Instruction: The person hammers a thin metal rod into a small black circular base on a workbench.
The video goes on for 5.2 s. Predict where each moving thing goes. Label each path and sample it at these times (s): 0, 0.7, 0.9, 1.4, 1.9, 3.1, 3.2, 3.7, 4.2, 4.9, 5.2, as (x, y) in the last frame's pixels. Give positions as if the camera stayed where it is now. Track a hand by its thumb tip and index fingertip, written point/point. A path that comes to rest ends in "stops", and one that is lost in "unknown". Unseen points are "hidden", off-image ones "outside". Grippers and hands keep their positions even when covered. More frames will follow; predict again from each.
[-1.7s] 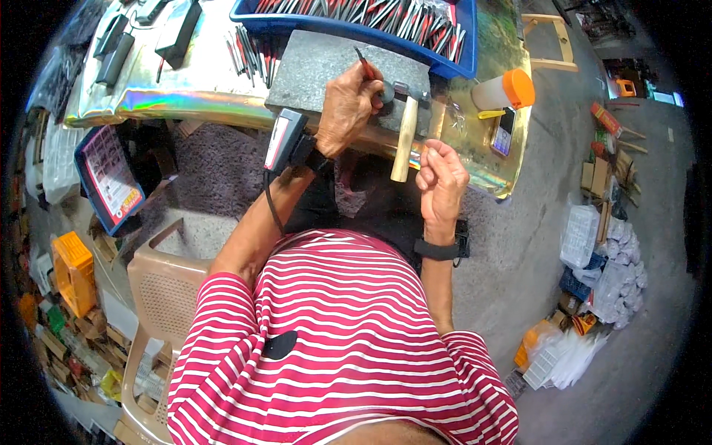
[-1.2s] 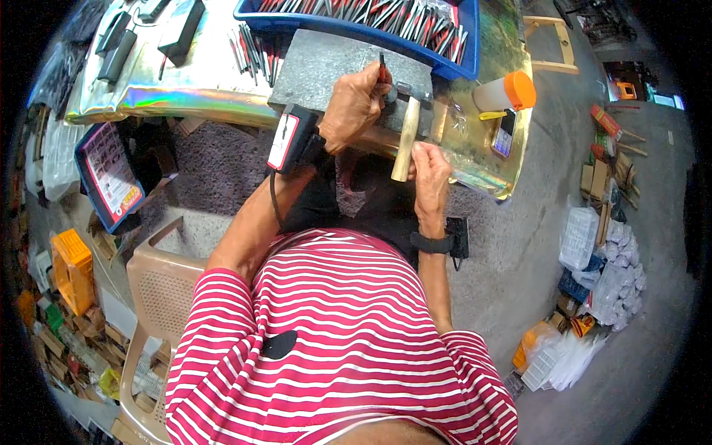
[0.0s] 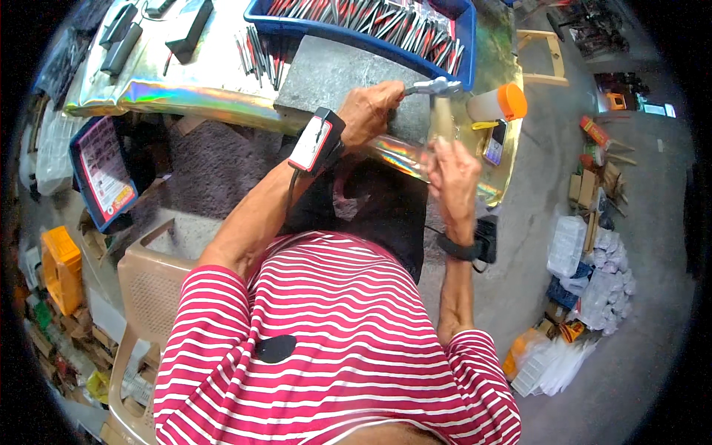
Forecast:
hammer with wooden handle: (444, 120) (597, 162) (474, 127) (477, 126) (420, 130) (407, 135) (408, 136) (408, 138) (410, 139) (402, 139) (402, 139)
left hand: (393, 103)/(395, 97) (394, 103)/(399, 94) (393, 107)/(400, 97) (399, 103)/(403, 94) (389, 101)/(397, 88) outside (315, 7)/outside (243, 73)/(243, 68) (251, 60)/(241, 55) (234, 63)/(224, 54) (230, 64)/(216, 54)
right hand: (439, 143)/(432, 153) (519, 159)/(530, 148) (466, 157)/(477, 147) (469, 158)/(481, 156) (419, 142)/(407, 152) (408, 146)/(390, 156) (411, 148)/(391, 158) (419, 146)/(398, 156) (424, 157)/(407, 160) (460, 151)/(457, 151) (455, 144)/(455, 142)

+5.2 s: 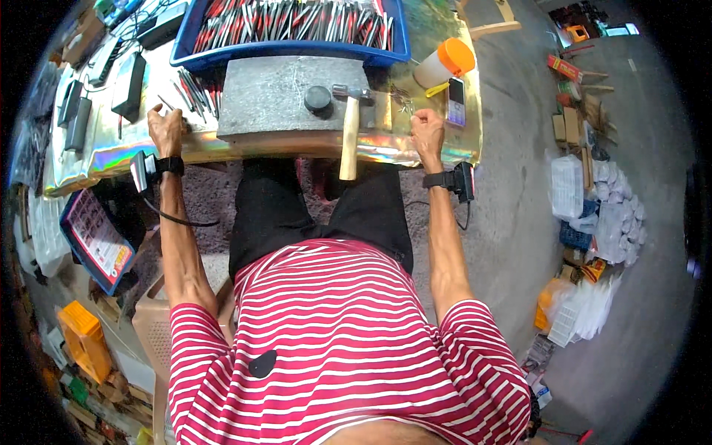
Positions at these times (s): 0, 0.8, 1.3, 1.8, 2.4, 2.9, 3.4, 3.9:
thin red and black metal rod: (174, 110) (175, 107) (263, 103) (288, 102) (295, 111) stops
left hand: (176, 109)/(161, 104) (179, 118)/(178, 99) (284, 117)/(287, 107) (305, 110)/(312, 104) (304, 113)/(314, 109) (304, 115)/(314, 111) (302, 118)/(311, 113) (310, 121)/(316, 115)
right hand: (415, 117)/(415, 116) (422, 115)/(420, 121) (418, 113)/(416, 108) (359, 116)/(352, 107) (339, 124)/(337, 112) (339, 128)/(337, 114) stops

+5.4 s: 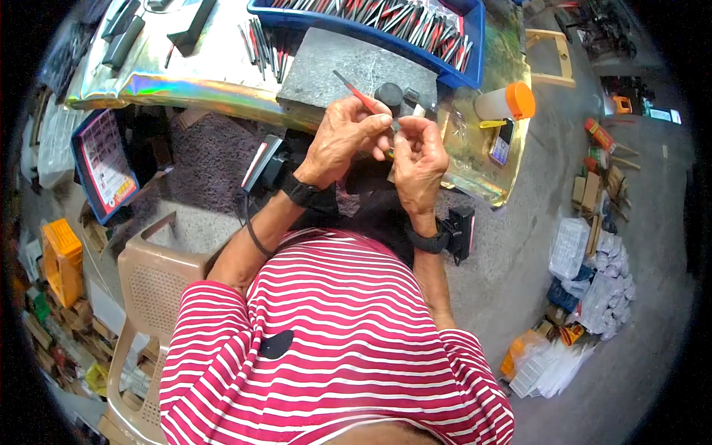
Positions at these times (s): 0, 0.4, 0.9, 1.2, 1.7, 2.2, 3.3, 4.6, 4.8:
hammer with wooden handle: (412, 126) (412, 126) (412, 126) (412, 126) (412, 126) (412, 126) (485, 117) (436, 134) (418, 137)
thin red and black metal rod: (363, 98) (365, 92) (368, 75) (370, 66) (376, 71) (391, 75) (404, 90) (406, 86) (372, 33)
left hand: (389, 117)/(390, 115) (387, 112)/(388, 112) (385, 92)/(386, 92) (384, 80)/(384, 80) (387, 86)/(387, 85) (388, 89)/(392, 84) (395, 101)/(401, 92) (397, 101)/(405, 85) (376, 45)/(376, 29)
right hand: (398, 133)/(403, 121) (396, 131)/(402, 123) (398, 121)/(401, 110) (417, 136)/(420, 125) (433, 152)/(434, 144) (429, 152)/(429, 145) (485, 145)/(485, 140) (432, 150)/(424, 156) (421, 143)/(406, 150)

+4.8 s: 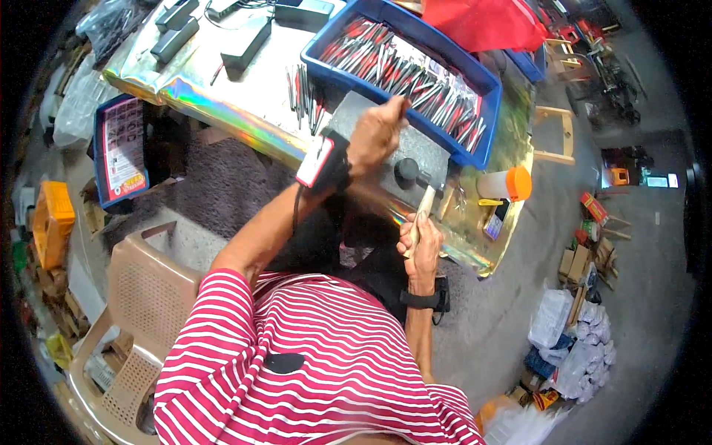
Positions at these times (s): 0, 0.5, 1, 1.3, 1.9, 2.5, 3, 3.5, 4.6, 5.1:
left hand: (404, 120)/(407, 105) (378, 63)/(371, 63) (294, 88)/(292, 85) (302, 113)/(293, 107) (296, 119)/(289, 105) (293, 125)/(292, 109) (291, 126)/(292, 116) (289, 132)/(299, 126) (298, 140)/(298, 140) (292, 138)/(294, 135)
right hand: (425, 214)/(411, 218) (422, 216)/(409, 220) (434, 218)/(411, 219) (443, 219)/(418, 220) (450, 229)/(437, 227) (469, 217)/(466, 216) (466, 217)/(466, 217) (468, 211)/(468, 212) (471, 215)/(469, 217) (468, 210)/(465, 213)

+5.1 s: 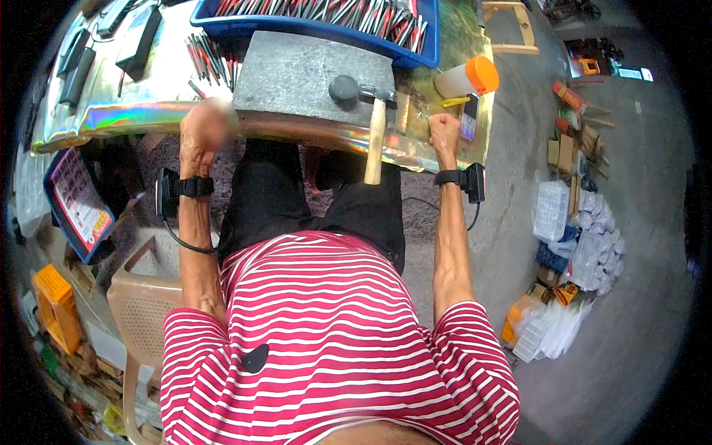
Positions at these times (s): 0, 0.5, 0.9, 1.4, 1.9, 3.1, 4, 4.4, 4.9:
thin red and black metal rod: (205, 98) (200, 100) (197, 101) (200, 102) (199, 106) (183, 102) (281, 76) (310, 90) (316, 96)
left hand: (213, 107)/(216, 102) (208, 108)/(212, 102) (209, 105)/(210, 102) (213, 105)/(215, 102) (209, 106)/(210, 103) (192, 104)/(194, 99) (294, 91)/(297, 80) (327, 104)/(329, 96) (334, 109)/(339, 103)
right hand: (434, 116)/(431, 121) (431, 118)/(434, 126) (440, 127)/(441, 128) (435, 124)/(436, 118) (424, 128)/(426, 127) (411, 115)/(416, 112) (420, 121)/(419, 122) (414, 122)/(413, 117) (426, 123)/(421, 122)

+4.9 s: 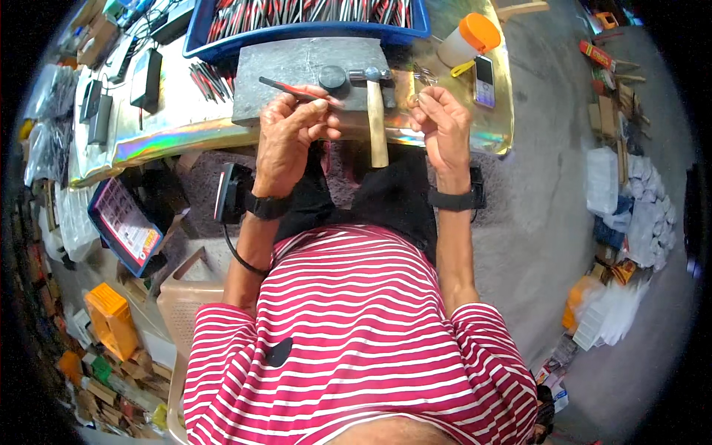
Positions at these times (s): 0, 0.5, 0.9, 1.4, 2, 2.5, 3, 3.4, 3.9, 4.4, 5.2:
thin red and black metal rod: (298, 92) (304, 96) (305, 98) (307, 100) (306, 101) (302, 96) (305, 80) (311, 62) (317, 58) stops
left hand: (318, 100)/(325, 93) (320, 100)/(328, 93) (319, 103)/(329, 97) (317, 105)/(328, 101) (318, 109)/(328, 105) (327, 108)/(332, 107) (327, 90)/(328, 93) (327, 74)/(327, 73) (335, 69)/(333, 68) stops
right hand: (424, 95)/(421, 96) (362, 117)/(356, 105) (359, 120)/(353, 97) (357, 124)/(350, 103) (355, 130)/(348, 108) (352, 122)/(353, 108) (346, 105)/(348, 97) (346, 97)/(350, 85) (402, 114)/(404, 106) (409, 117)/(408, 111) (378, 121)/(371, 123)

